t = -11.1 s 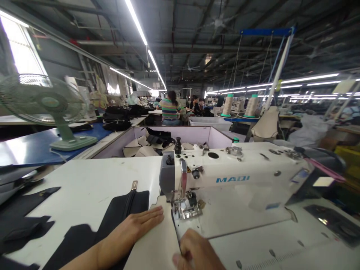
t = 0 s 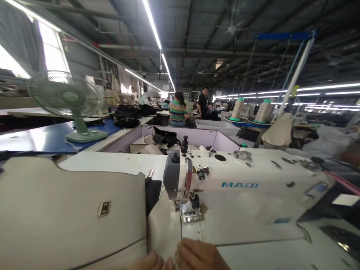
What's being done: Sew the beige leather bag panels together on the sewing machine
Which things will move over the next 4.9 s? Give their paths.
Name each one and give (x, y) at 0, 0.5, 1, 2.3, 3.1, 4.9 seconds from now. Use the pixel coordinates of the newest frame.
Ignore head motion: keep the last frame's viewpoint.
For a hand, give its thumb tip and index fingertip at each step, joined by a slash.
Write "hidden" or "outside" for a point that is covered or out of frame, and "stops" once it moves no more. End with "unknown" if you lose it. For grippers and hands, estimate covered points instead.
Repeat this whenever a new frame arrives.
beige leather bag panel assembly: (84, 214) (90, 209) (95, 204) (105, 192) (92, 194) outside

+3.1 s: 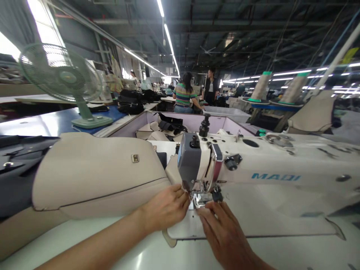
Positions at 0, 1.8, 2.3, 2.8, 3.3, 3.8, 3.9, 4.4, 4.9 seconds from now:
beige leather bag panel assembly: (98, 180) outside (63, 224) (96, 220) (112, 216) (118, 212) (119, 214) (121, 211) (121, 210)
left hand: (188, 203)/(186, 206) (149, 252)/(170, 215) (161, 225)/(173, 207) (162, 226)/(177, 210) (174, 230)/(187, 218) (179, 228)/(195, 221) (181, 227)/(196, 223) (181, 227)/(193, 224) (181, 222)/(192, 222)

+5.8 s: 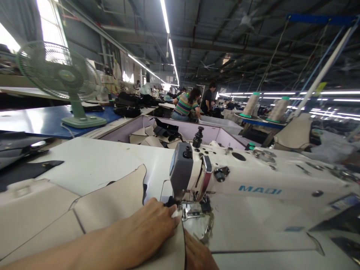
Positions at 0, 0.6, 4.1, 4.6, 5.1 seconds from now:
beige leather bag panel assembly: (98, 218) (102, 216) outside outside outside
right hand: (181, 250)/(171, 235) (181, 251)/(169, 237) outside outside outside/(189, 258)

